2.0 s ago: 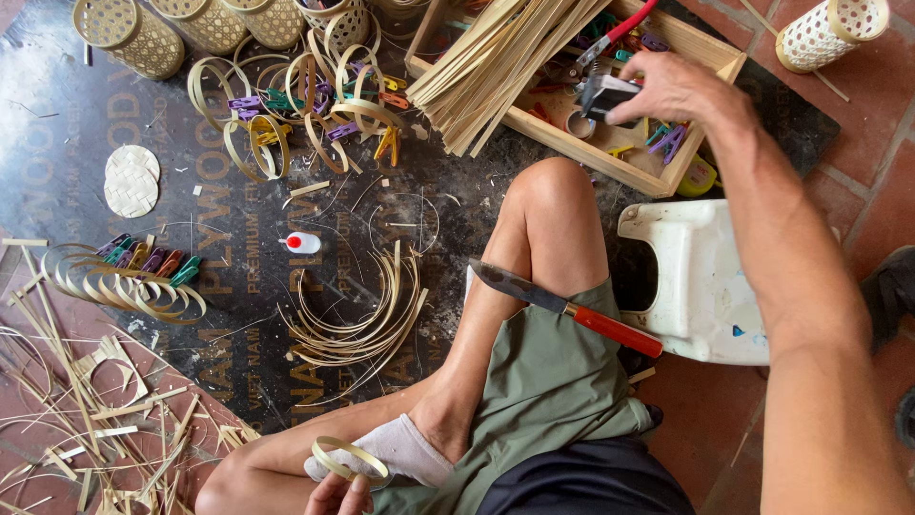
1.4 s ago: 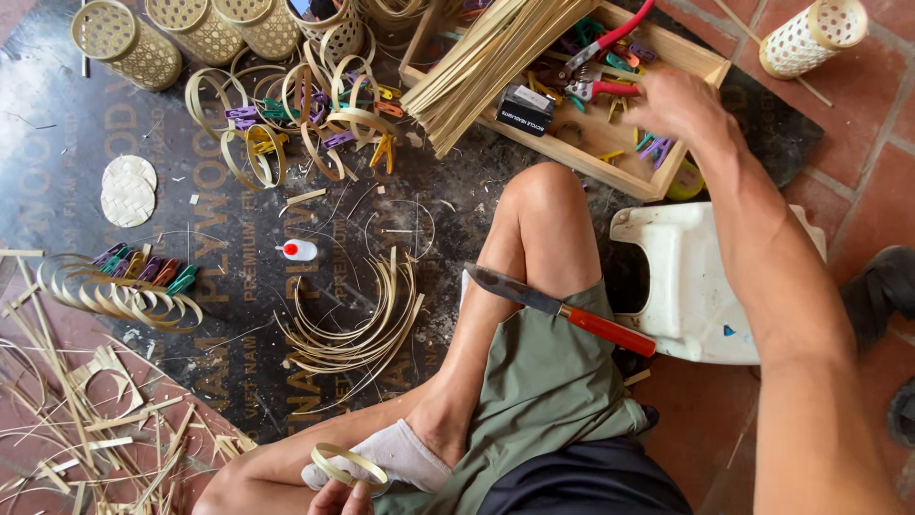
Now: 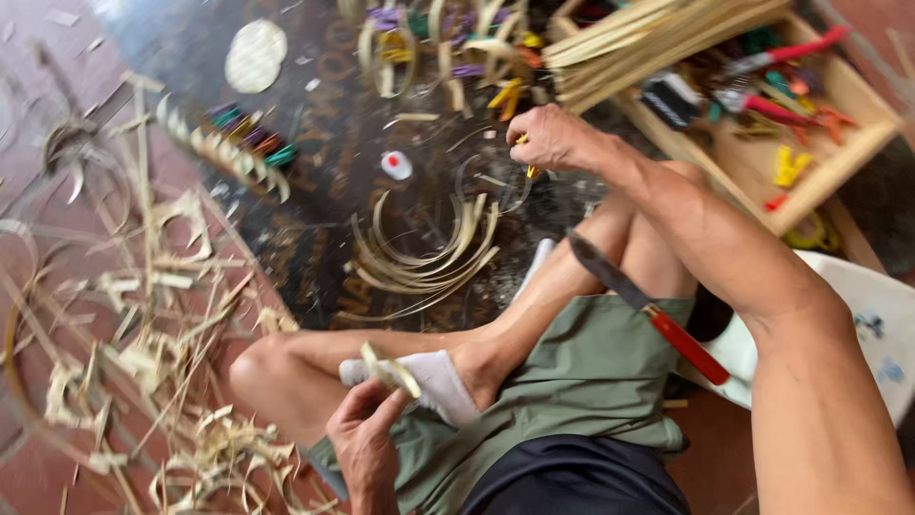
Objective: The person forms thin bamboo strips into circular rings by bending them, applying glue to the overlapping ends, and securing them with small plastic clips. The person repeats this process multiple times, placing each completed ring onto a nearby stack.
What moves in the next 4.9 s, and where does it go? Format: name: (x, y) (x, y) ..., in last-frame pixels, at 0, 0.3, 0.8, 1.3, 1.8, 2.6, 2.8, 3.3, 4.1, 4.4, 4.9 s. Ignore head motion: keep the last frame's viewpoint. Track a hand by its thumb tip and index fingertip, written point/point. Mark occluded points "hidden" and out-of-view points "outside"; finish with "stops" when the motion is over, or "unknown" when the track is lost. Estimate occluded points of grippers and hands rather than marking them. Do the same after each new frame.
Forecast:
glue bottle with red cap: (396, 166) (396, 166) (395, 163) (462, 289) (444, 347) (445, 348) (442, 346) (450, 331) (392, 159) stops
bamboo strip ring: (390, 370) (366, 379) (363, 384) (340, 353) (338, 389) (341, 378) (341, 376) (349, 368) (352, 365) (351, 354) (366, 345)
purple plastic clip: (692, 154) (608, 160) (522, 166) stops
yellow plastic clip: (530, 169) (512, 172) (489, 177) stops
yellow plastic clip: (522, 142) (500, 159) (473, 181) stops
left hand: (400, 391)/(392, 377) (378, 403)/(370, 390) (376, 408)/(365, 384) (366, 381)/(354, 356) (362, 411)/(352, 387) (366, 402)/(357, 378) (365, 399)/(358, 376) (371, 393)/(365, 370) (364, 381)/(358, 362) (365, 372)/(358, 354) (382, 366)/(372, 344)
right hand: (517, 150)/(510, 143) (427, 198)/(418, 150) (370, 188)/(375, 164) (412, 339)/(389, 309) (391, 400)/(363, 377) (391, 397)/(355, 374) (390, 395)/(352, 375) (399, 377)/(369, 353) (367, 172)/(371, 154) (441, 149)/(441, 138) (511, 186)/(523, 180)

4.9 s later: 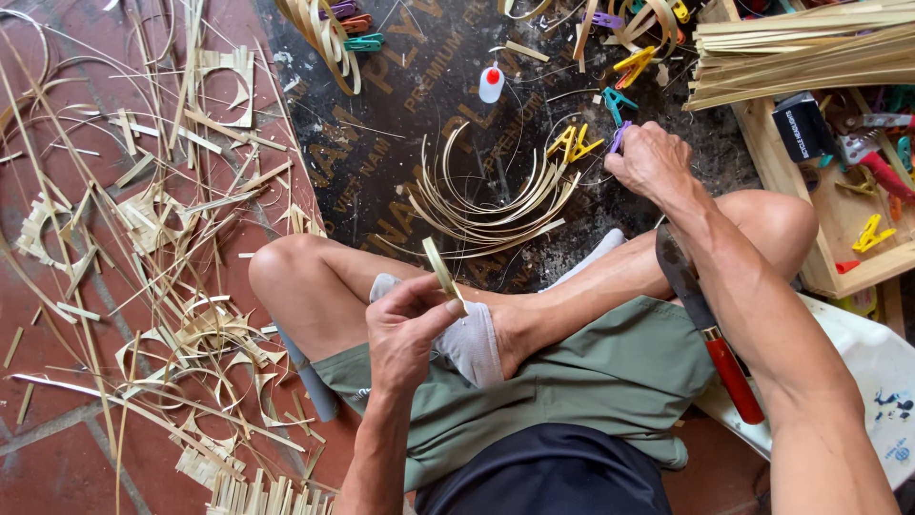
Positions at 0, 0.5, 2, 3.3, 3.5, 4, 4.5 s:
bamboo strip ring: (443, 276) (444, 270) (484, 376) (446, 323) (445, 320) (436, 303) (413, 243)
purple plastic clip: (619, 137) (641, 121) (496, 316) (414, 282) (412, 278) (401, 268) (408, 218)
left hand: (456, 304)/(449, 277) (450, 311)/(445, 284) (460, 355)/(454, 328) (410, 316)/(401, 297) (406, 309)/(398, 293) (400, 291)/(392, 285) (381, 227)/(383, 216)
right hand: (619, 160)/(632, 157) (632, 132)/(636, 122) (481, 307)/(474, 324) (435, 301)/(451, 305) (428, 293)/(445, 295) (421, 286)/(428, 270) (400, 236)/(402, 226)

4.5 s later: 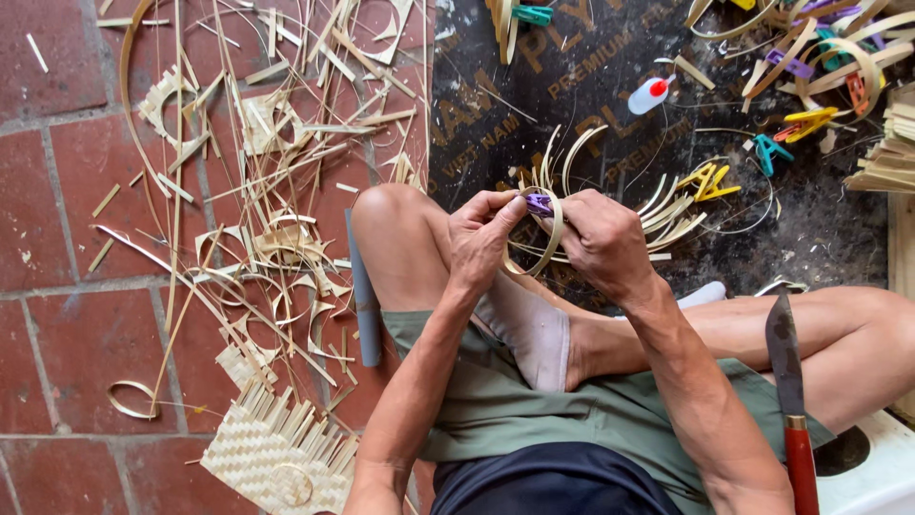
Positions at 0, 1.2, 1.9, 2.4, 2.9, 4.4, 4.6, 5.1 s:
bamboo strip ring: (532, 230) (501, 38) (501, 48) stops
bamboo strip ring: hidden hidden hidden (595, 264) (567, 296) (533, 314) (540, 311) (543, 308)
purple plastic clip: (539, 205) (523, 20) (527, 35) stops
left hand: (520, 205)/(523, 195) (488, 147)/(492, 137) (494, 161)/(496, 173) (502, 185)/(512, 184) (463, 260)/(474, 255) (512, 328)/(517, 318) (512, 328)/(515, 318) (519, 332)/(521, 321)
right hand: (547, 222)/(553, 213) (529, 0)/outside (589, 194)/(597, 193) (612, 239)/(616, 242) (612, 284)/(622, 267) (546, 328)/(543, 307) (563, 322)/(569, 311) (543, 329)/(550, 313)

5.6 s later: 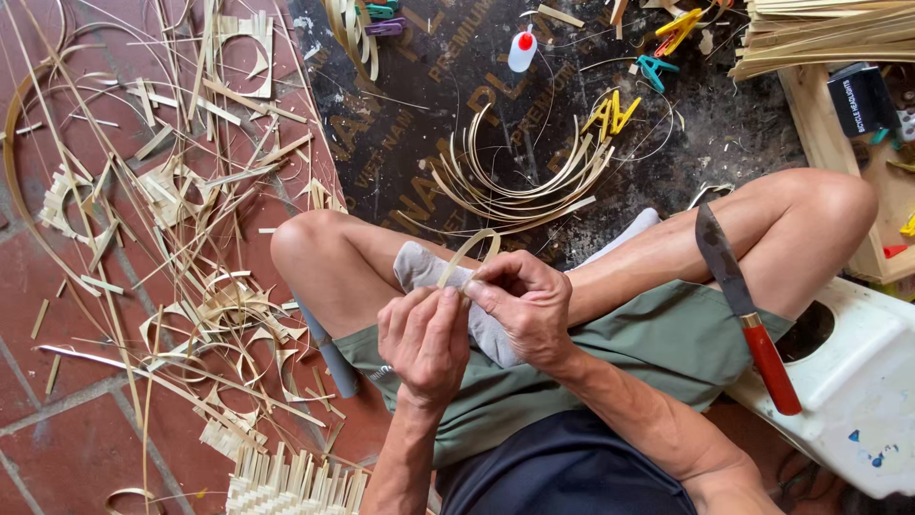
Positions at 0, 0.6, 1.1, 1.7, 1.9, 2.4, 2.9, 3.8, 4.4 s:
glue bottle with red cap: (522, 50) (522, 50) (522, 50) (522, 50) (518, 54) (529, 224) (515, 236) (496, 238) (506, 61)
bamboo strip ring: (470, 260) (460, 277) (443, 285) (431, 275) (413, 258) (423, 233) (431, 238) (440, 232) (445, 247)
left hand: (464, 292)/(453, 286) (471, 326)/(459, 310) (460, 325)/(447, 298) (452, 313)/(444, 285) (438, 294)/(428, 265) (449, 271)/(436, 235) (457, 275)/(444, 240) stops
right hand: (475, 289)/(481, 278) (471, 316)/(461, 287) (458, 316)/(419, 245) (512, 77)/(540, 30) (489, 66)/(502, 31) (496, 243)/(480, 212) (494, 254)/(470, 235) (509, 249)/(483, 220) (489, 72)/(507, 46)

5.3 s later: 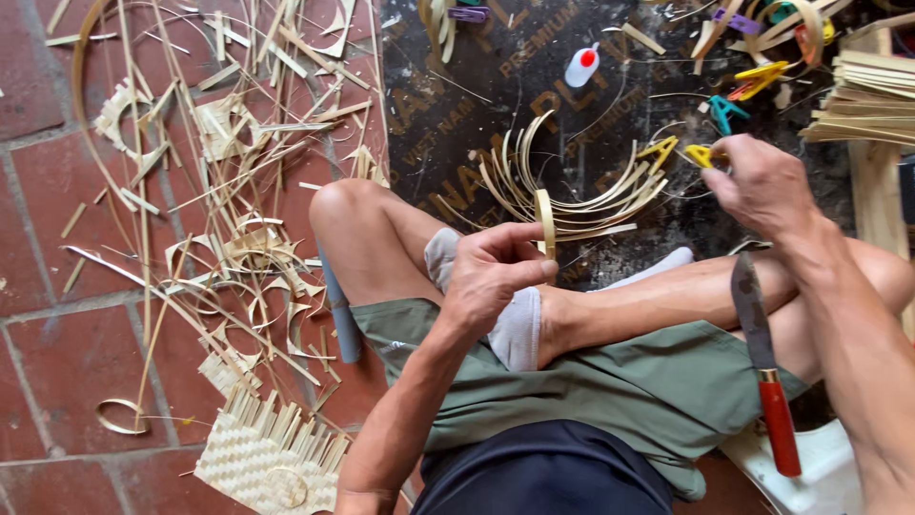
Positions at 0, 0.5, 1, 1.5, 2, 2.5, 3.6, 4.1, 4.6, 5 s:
bamboo strip ring: (545, 225) (576, 258) (573, 263) (575, 261) (574, 304) (578, 358) (560, 305) (541, 301) stops
yellow plastic clip: (701, 156) (600, 290) (596, 294) (596, 293) (614, 296) (586, 304) (542, 247) (522, 243) stops
left hand: (550, 264)/(550, 230) (575, 304)/(584, 274) (569, 306)/(582, 279) (572, 305)/(583, 278) (580, 306)/(584, 265) (592, 328)/(595, 296) (552, 284)/(556, 257) (530, 264)/(530, 253) (530, 265)/(528, 255) (529, 278)/(531, 256)
right hand: (701, 170)/(712, 145) (629, 299)/(605, 275) (626, 300)/(603, 276) (623, 297)/(609, 277) (636, 287)/(613, 284) (592, 274)/(587, 299) (586, 274)/(597, 274) (563, 269)/(574, 278) (557, 277)/(567, 284) (565, 266)/(571, 268)

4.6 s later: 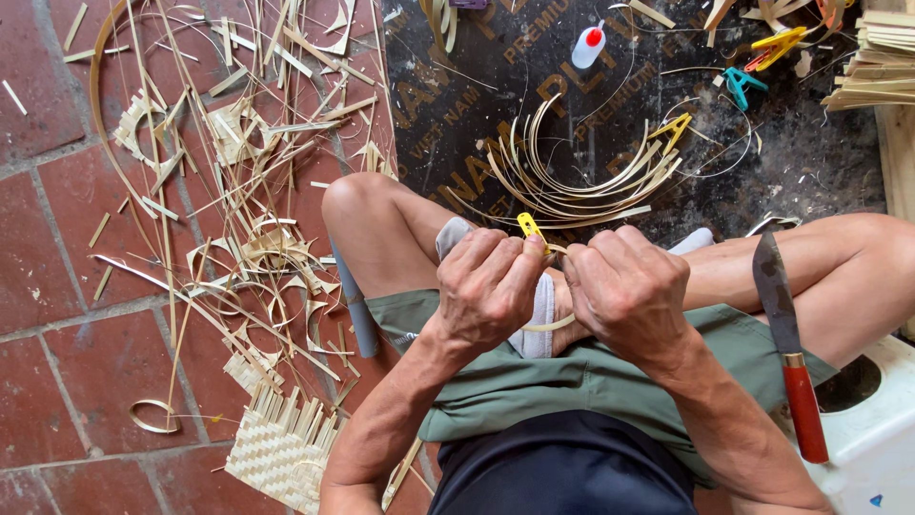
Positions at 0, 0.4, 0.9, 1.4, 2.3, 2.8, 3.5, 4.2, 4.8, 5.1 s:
bamboo strip ring: (552, 288) (558, 285) (537, 267) (467, 101) (450, 35) (450, 35) (450, 35) (450, 35) hidden hidden
thin bamboo strip: hidden hidden hidden hidden hidden (543, 229) (484, 258) (508, 247) (486, 279) (491, 281)
yellow plastic clip: (530, 229) (533, 228) (536, 218) (496, 76) (471, 16) (471, 16) (471, 16) (471, 16) hidden hidden
left hand: (541, 249)/(539, 238) (541, 262)/(542, 239) (516, 229)/(508, 211) (410, 146)/(411, 125) (425, 150)/(432, 148) (420, 168)/(425, 168) (389, 233)/(395, 217) (372, 259)/(376, 244) (457, 294)/(465, 282) (474, 295)/(481, 285)
right hand: (570, 260)/(581, 267) (578, 249)/(583, 250) (554, 230)/(558, 190) (488, 89)/(498, 63) (563, 134)/(564, 129) (553, 233)/(564, 236) (547, 268)/(549, 266) (623, 207)/(599, 187) (514, 279)/(506, 268) (509, 286)/(504, 278)

